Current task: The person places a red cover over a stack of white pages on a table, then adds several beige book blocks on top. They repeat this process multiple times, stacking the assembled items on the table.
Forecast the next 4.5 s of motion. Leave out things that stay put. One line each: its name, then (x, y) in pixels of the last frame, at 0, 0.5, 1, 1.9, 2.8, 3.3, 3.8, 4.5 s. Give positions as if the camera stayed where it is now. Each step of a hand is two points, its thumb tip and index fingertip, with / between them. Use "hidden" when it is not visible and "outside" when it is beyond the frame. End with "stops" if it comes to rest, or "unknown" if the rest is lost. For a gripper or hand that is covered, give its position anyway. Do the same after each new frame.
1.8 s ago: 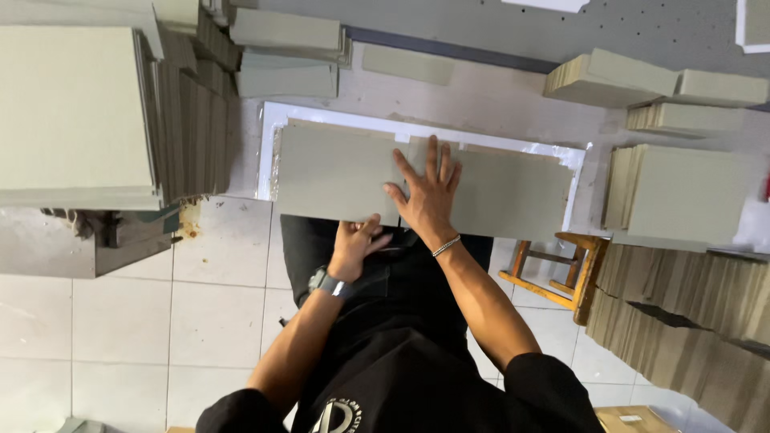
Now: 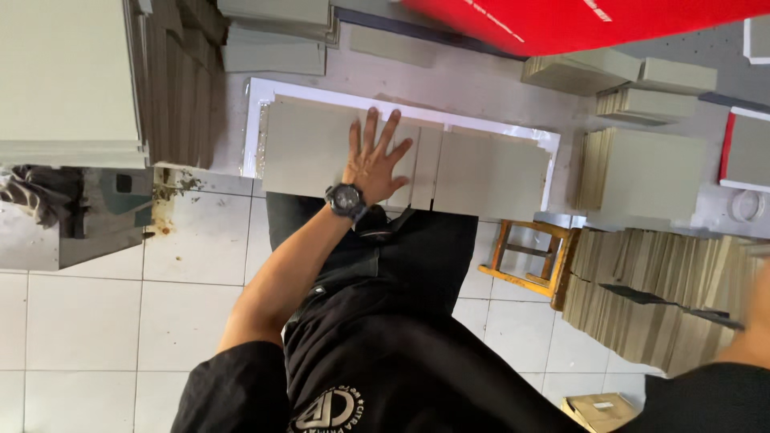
red cover sheet: hidden (560, 123) (460, 194) (410, 181) (408, 178) (406, 177) (409, 173) (405, 178)
left hand: (406, 181)/(409, 140) (395, 127)/(373, 100) (297, 150)/(288, 130) (262, 140)/(266, 114) (262, 140)/(262, 119) (278, 141)/(264, 120) (284, 138)/(270, 113) (281, 140)/(269, 115)

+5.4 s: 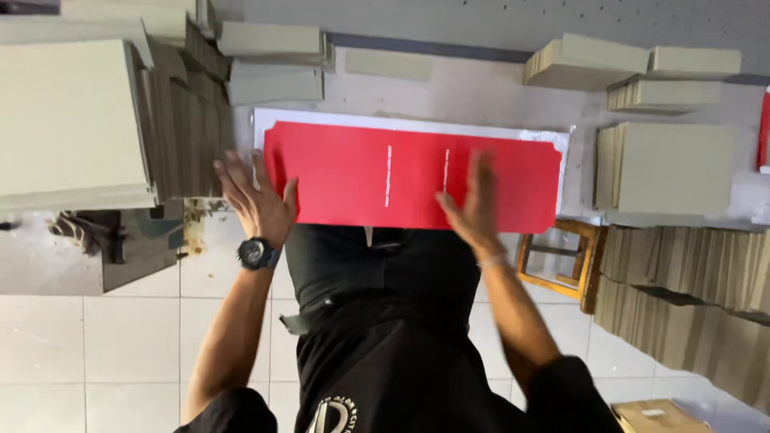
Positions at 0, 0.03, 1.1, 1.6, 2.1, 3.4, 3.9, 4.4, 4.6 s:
red cover sheet: (416, 177) (416, 176) (515, 49) outside outside hidden hidden hidden hidden
large grey cardboard panel: hidden hidden (386, 37) outside outside hidden hidden hidden hidden
large grey cardboard panel: hidden hidden (635, 72) outside outside hidden hidden hidden hidden
narrow grey cardboard strip: hidden hidden (495, 50) outside outside hidden hidden hidden hidden
narrow grey cardboard strip: hidden hidden (531, 54) outside outside hidden hidden hidden hidden
narrow grey cardboard strip: (389, 65) (389, 65) (389, 65) (389, 65) (389, 65) (389, 65) (437, 185) (437, 180) (442, 173)
narrow grey cardboard strip: hidden hidden hidden hidden hidden (414, 196) (413, 183) (411, 178) (417, 157)
left hand: (298, 178)/(259, 152) (300, 187)/(264, 159) outside outside (350, 143)/(354, 133) (414, 240)/(415, 188) (409, 228)/(412, 175) (414, 225)/(414, 170) (451, 215)/(443, 162)
right hand: (435, 199)/(474, 154) (447, 209)/(492, 162) (737, 52)/outside outside (408, 99)/(415, 73) (448, 217)/(461, 228) (433, 189)/(442, 161) (466, 180)/(488, 151) (570, 197)/(610, 179)

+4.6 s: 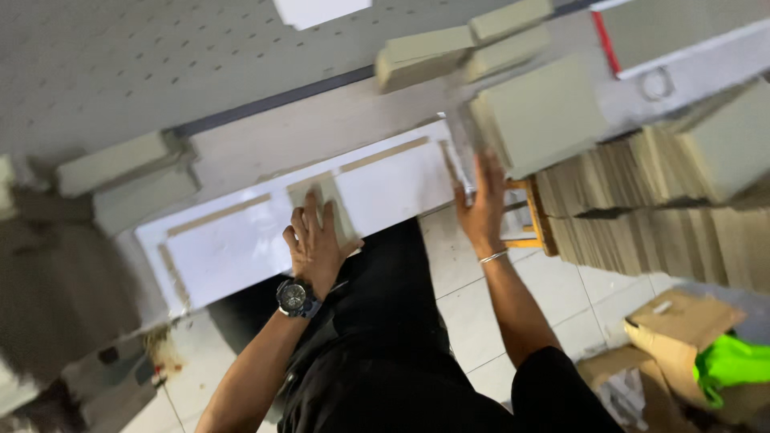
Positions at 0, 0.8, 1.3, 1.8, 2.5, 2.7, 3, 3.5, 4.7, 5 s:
narrow grey cardboard strip: (308, 207) (315, 225) stops
large grey cardboard panel: hidden hidden (559, 104) (298, 91) (237, 258) (246, 259) (251, 255) (250, 251) (239, 251) (231, 256)
large grey cardboard panel: (544, 114) (583, 135) (611, 216) (485, 207) (399, 190) (396, 191) (394, 192) (394, 192) (395, 189) (372, 204)
left hand: (361, 245)/(330, 203) (502, 136)/(507, 109) (537, 159)/(541, 126) (310, 186)/(298, 161) (289, 288)/(274, 281) (300, 280)/(290, 279) (303, 274)/(298, 277) (300, 270)/(299, 273) (321, 230)/(299, 195) (301, 216)/(275, 189)
right hand: (455, 182)/(475, 154) (590, 187)/(599, 170) (600, 246)/(628, 240) (492, 254)/(478, 234) (408, 219)/(379, 213) (409, 229)/(378, 215) (340, 249)/(323, 223) (292, 247)/(284, 218) (360, 196)/(361, 166) (359, 194)/(364, 159)

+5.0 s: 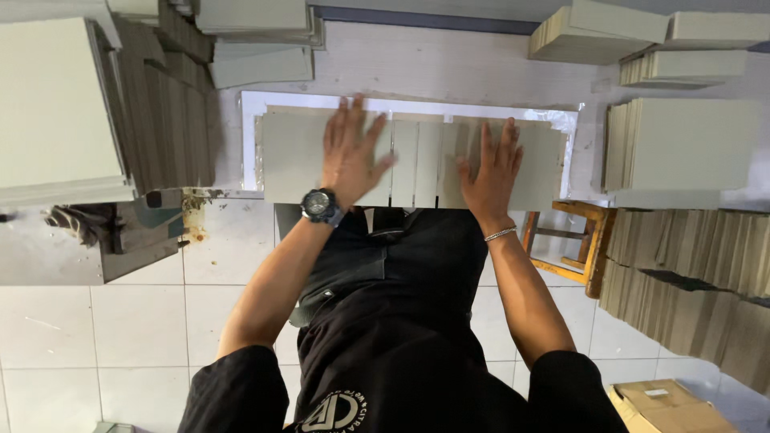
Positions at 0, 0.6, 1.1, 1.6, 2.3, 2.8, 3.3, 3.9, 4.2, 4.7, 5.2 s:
red cover sheet: hidden hidden outside outside outside outside (429, 175) (404, 174) (402, 172) (404, 173) (412, 167)
left hand: (394, 152)/(385, 113) (346, 132)/(336, 122) (337, 131)/(326, 120) (332, 125)/(323, 118) (337, 128)/(324, 108) (363, 80)/(346, 82) (267, 155)/(271, 130) (260, 151)/(267, 127) stops
right hand: (460, 156)/(483, 122) (375, 70)/(391, 17) outside outside outside unknown

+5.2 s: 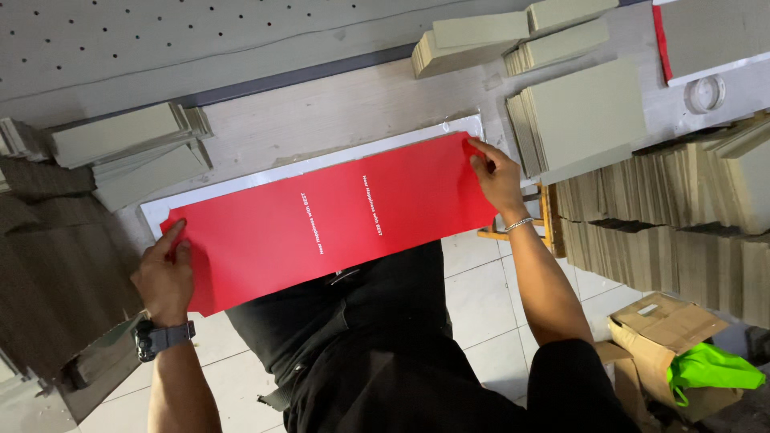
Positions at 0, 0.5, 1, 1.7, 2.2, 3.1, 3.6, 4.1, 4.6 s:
red cover sheet: (343, 215) (342, 214) (337, 216) (335, 215) (337, 218) (335, 216) (336, 222) (338, 212) outside
left hand: (182, 246)/(182, 222) (182, 244)/(180, 221) (218, 229)/(186, 218) (202, 236)/(179, 220) (203, 235)/(180, 219) (206, 234)/(181, 218) (267, 297)/(226, 266) (175, 287)/(170, 274) outside
right hand: (476, 158)/(469, 141) (473, 155)/(467, 137) (427, 155)/(464, 123) (364, 184)/(376, 147) (320, 203)/(332, 163) (299, 219)/(311, 175) (417, 244)/(434, 191) (503, 177)/(495, 174) outside

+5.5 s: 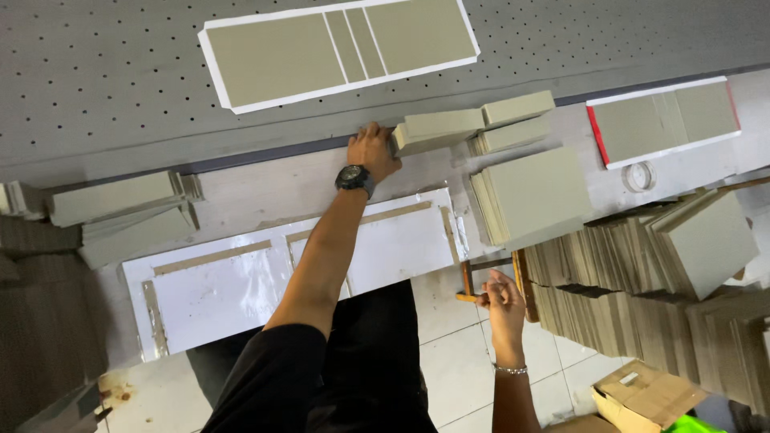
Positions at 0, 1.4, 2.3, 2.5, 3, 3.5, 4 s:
stack of narrow cardboard strips: (438, 130) (332, 177) stops
narrow grey cardboard strip: hidden (395, 147) (338, 280) (339, 294) (335, 276) (335, 273) (348, 273)
narrow grey cardboard strip: hidden hidden (313, 291) (314, 300) (313, 280) (312, 278) (319, 272)
left hand: (396, 162)/(390, 135) (318, 191)/(301, 153) (336, 313)/(298, 313) (334, 333)/(303, 299) (330, 325)/(311, 268) (328, 321)/(311, 263) (374, 291)/(353, 242)
right hand: (490, 279)/(492, 271) (399, 185)/(416, 158) (340, 310)/(340, 288) (341, 305)/(345, 277) (336, 280)/(330, 255) (334, 274)/(329, 251) (503, 247)/(533, 221)

